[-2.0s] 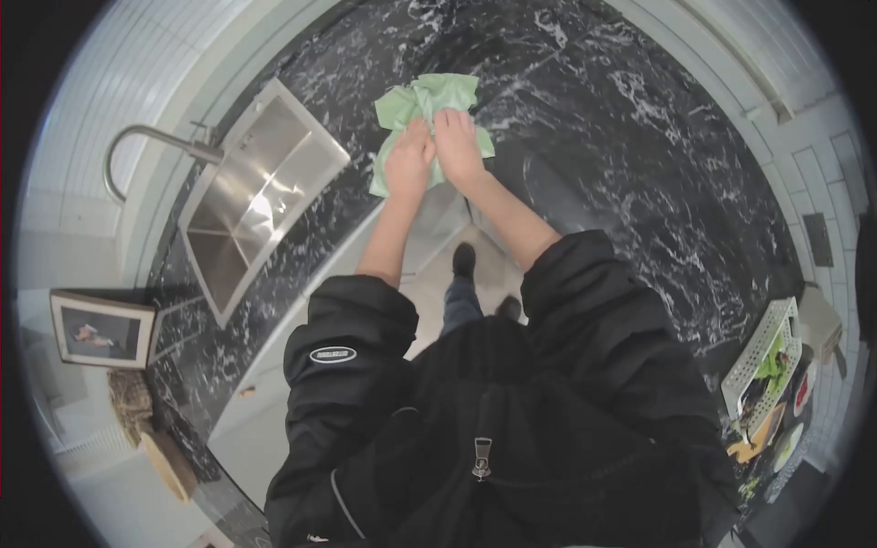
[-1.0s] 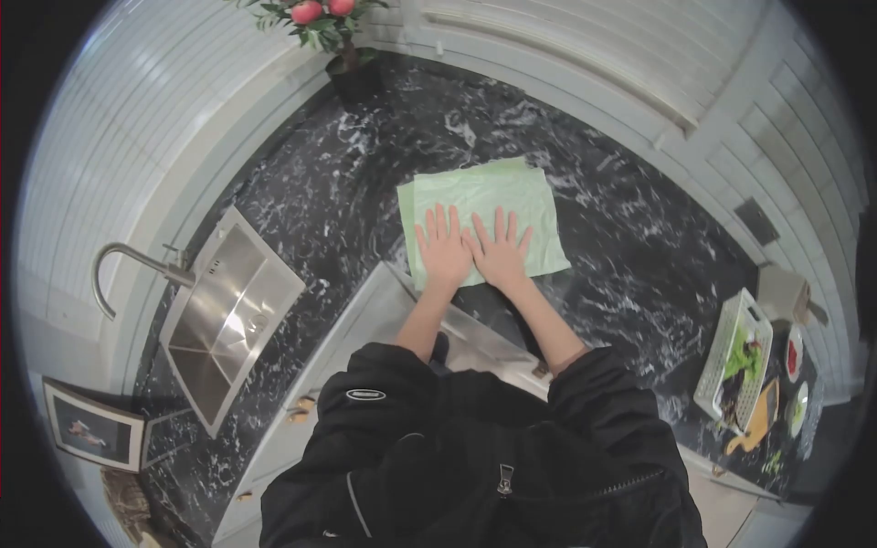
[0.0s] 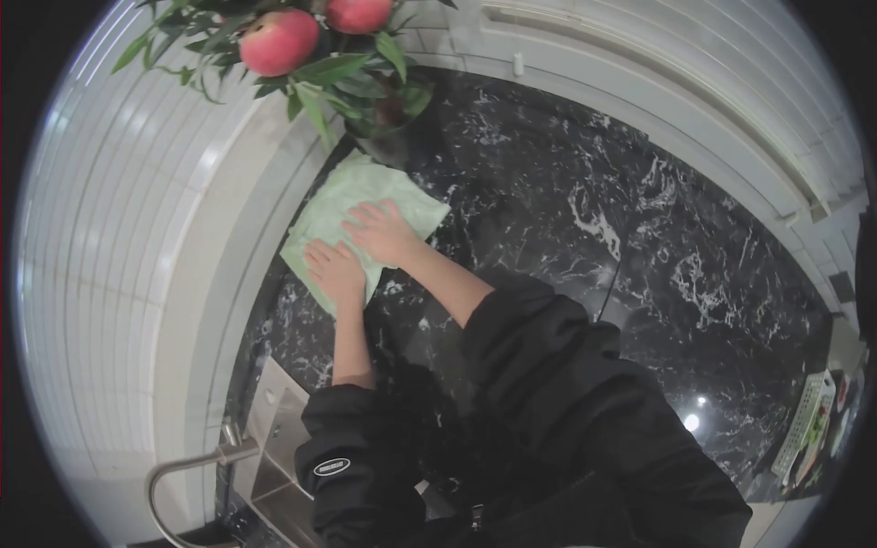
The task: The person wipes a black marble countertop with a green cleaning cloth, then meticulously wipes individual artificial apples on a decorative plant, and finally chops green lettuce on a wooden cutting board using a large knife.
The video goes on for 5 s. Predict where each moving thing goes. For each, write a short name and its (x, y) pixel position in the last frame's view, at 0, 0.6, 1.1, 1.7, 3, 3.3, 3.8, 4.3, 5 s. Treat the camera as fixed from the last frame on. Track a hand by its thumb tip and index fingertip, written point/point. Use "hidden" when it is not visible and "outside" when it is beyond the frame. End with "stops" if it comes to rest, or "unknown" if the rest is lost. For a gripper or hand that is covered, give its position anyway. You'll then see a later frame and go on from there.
light green cleaning cloth: (359, 226) (626, 191) (490, 122) (713, 221) (743, 447) (692, 416) (744, 380) (742, 510) (761, 438)
left hand: (340, 244)/(316, 240) (629, 194)/(610, 168) (513, 231)/(508, 195) (625, 313)/(631, 272) (753, 478)/(761, 448) (702, 432)/(692, 400) (749, 367)/(754, 337) (735, 519)/(747, 502) (750, 451)/(760, 432)
right hand: (359, 239)/(349, 225) (619, 202)/(619, 180) (461, 129)/(462, 110) (704, 218)/(708, 199) (711, 452)/(737, 443) (672, 428)/(692, 412) (735, 390)/(758, 376) (736, 524)/(725, 526) (755, 456)/(765, 435)

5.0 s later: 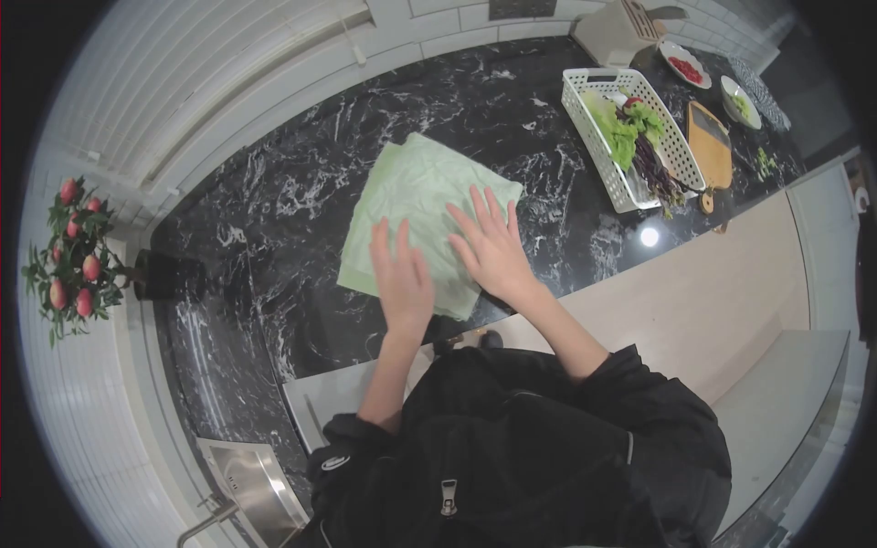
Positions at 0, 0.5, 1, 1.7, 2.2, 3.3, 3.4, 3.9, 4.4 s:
light green cleaning cloth: (425, 222) (394, 150) (500, 82) (544, 186) (575, 256) (291, 326) (290, 324) (383, 275) (573, 247)
left hand: (411, 248)/(404, 222) (390, 147)/(369, 134) (508, 76)/(504, 63) (550, 190)/(554, 168) (578, 265)/(579, 239) (285, 335)/(266, 320) (287, 332)/(267, 319) (378, 278)/(357, 262) (570, 251)/(558, 223)
right hand: (450, 241)/(451, 210) (396, 155)/(394, 137) (508, 87)/(517, 76) (552, 199)/(565, 176) (580, 272)/(588, 245) (288, 350)/(285, 321) (290, 346)/(287, 318) (393, 289)/(391, 263) (582, 264)/(592, 239)

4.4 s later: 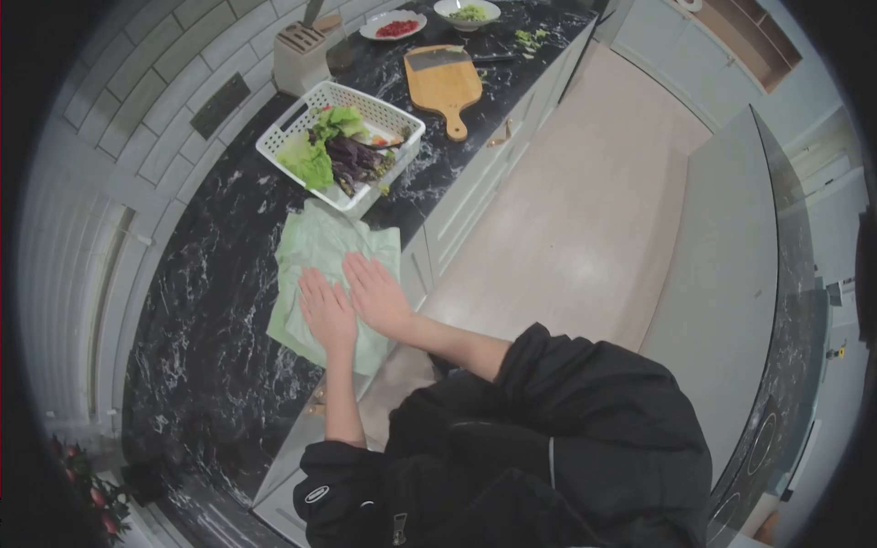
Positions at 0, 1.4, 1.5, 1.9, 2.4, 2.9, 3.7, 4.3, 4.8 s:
light green cleaning cloth: (333, 281) (359, 281) (357, 285) (319, 318) (290, 378) (336, 294) (217, 453) (195, 513) (139, 428)
left hand: (333, 287)/(312, 271) (362, 288)/(344, 269) (363, 289)/(343, 270) (347, 345)/(309, 324) (304, 395)/(275, 384) (370, 307)/(344, 288) (219, 460)/(205, 447) (200, 514)/(193, 515) (136, 494)/(135, 502)
right hand: (349, 289)/(343, 262) (371, 292)/(363, 264) (376, 292)/(362, 266) (343, 348)/(305, 313) (305, 398)/(277, 382) (388, 305)/(347, 283) (222, 451)/(206, 435) (198, 512)/(187, 511) (135, 422)/(129, 414)

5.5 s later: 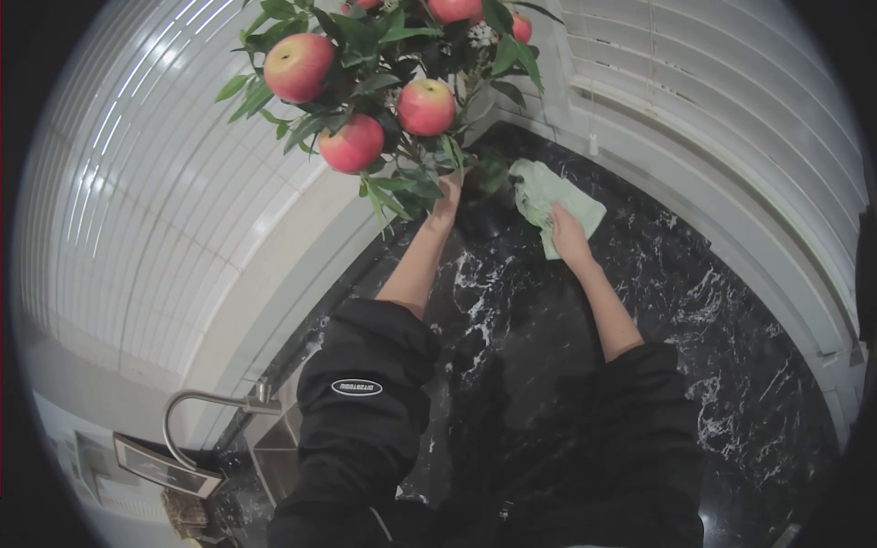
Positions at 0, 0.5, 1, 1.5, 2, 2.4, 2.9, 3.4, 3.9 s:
light green cleaning cloth: (555, 205) (580, 256) (633, 347) (607, 463) (298, 521) (319, 520) (463, 495) (458, 424) (358, 490)
potted artificial apple plant: (408, 107) (378, 130) (365, 267) (300, 328) stops
left hand: (430, 166)/(475, 158) (428, 212)/(482, 202) (426, 300)/(434, 278) (383, 377)/(361, 340) (330, 468)/(262, 410) (320, 467)/(263, 412) outside (319, 526)/(290, 533) (333, 486)/(250, 412)
right hand: (549, 215)/(545, 208) (610, 247)/(594, 235) (667, 328)/(661, 287) (671, 483)/(664, 461) (320, 537)/(297, 529) (335, 524)/(312, 517) (518, 523)/(501, 509) (484, 436)/(475, 411) (365, 487)/(336, 482)

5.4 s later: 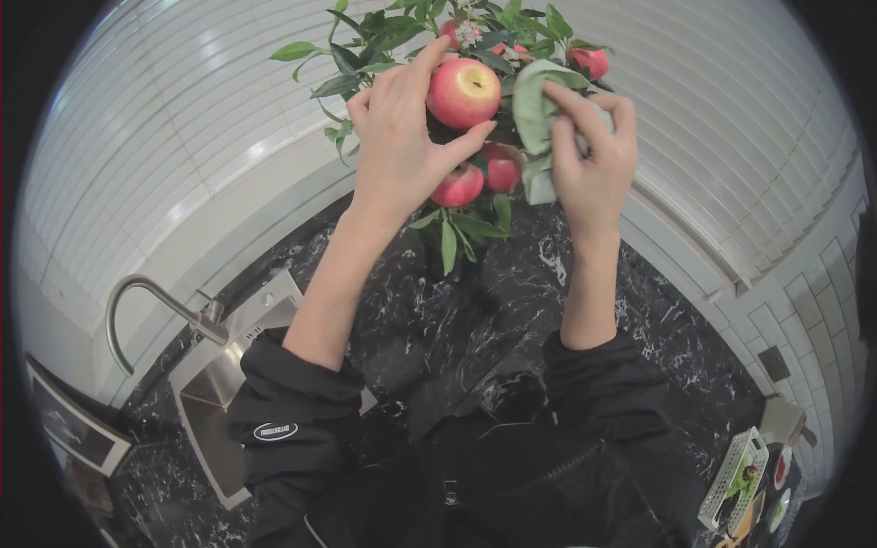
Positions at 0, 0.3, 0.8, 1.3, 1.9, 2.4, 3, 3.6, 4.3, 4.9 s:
light green cleaning cloth: (548, 121) (538, 111) (531, 111) (544, 139) (507, 95) (533, 103) (493, 65) (559, 127) (491, 222) (511, 280)
left hand: (488, 128)/(454, 48) (494, 138)/(466, 70) (478, 139)/(465, 73) (485, 131)/(470, 71) (475, 135)/(461, 67) (476, 134)/(439, 55) (455, 134)/(419, 73) (331, 170)/(322, 138) (416, 195)/(419, 167) (347, 79)/(341, 83)
right hand: (564, 117)/(541, 90) (548, 123)/(513, 94) (530, 122)/(487, 96) (573, 119)/(551, 87) (521, 72)/(484, 43) (536, 124)/(528, 105) (491, 63)/(465, 16) (524, 139)/(494, 102) (489, 240)/(486, 222) (518, 277)/(517, 279)

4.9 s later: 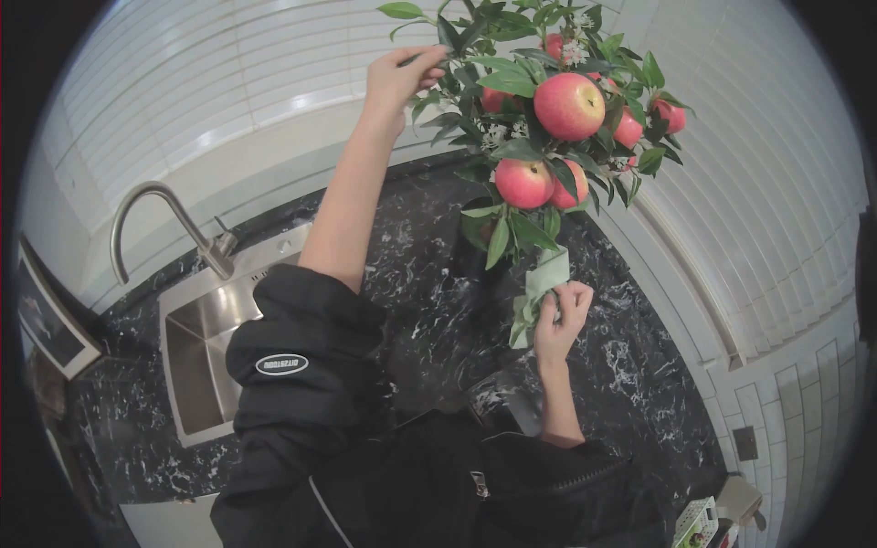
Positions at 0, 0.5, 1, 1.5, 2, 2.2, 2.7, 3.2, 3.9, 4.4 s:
light green cleaning cloth: (540, 295) (547, 291) (548, 294) (558, 352) stops
left hand: (451, 54)/(440, 56) (489, 96)/(481, 107) (480, 105)/(465, 117) (535, 225)/(504, 203) (505, 222)/(513, 230) (483, 232)/(488, 221) (551, 201)/(531, 161) (540, 212)/(516, 162) (584, 227)/(581, 213) (609, 244)/(610, 188)
right hand: (553, 293)/(550, 295) (566, 292)/(562, 287) (565, 291)/(560, 290) (574, 256)/(563, 250) (539, 236)/(530, 251) (566, 236)/(555, 233) (545, 206)/(556, 170) (537, 224)/(564, 181) (577, 191)/(589, 167) (595, 204)/(576, 181)

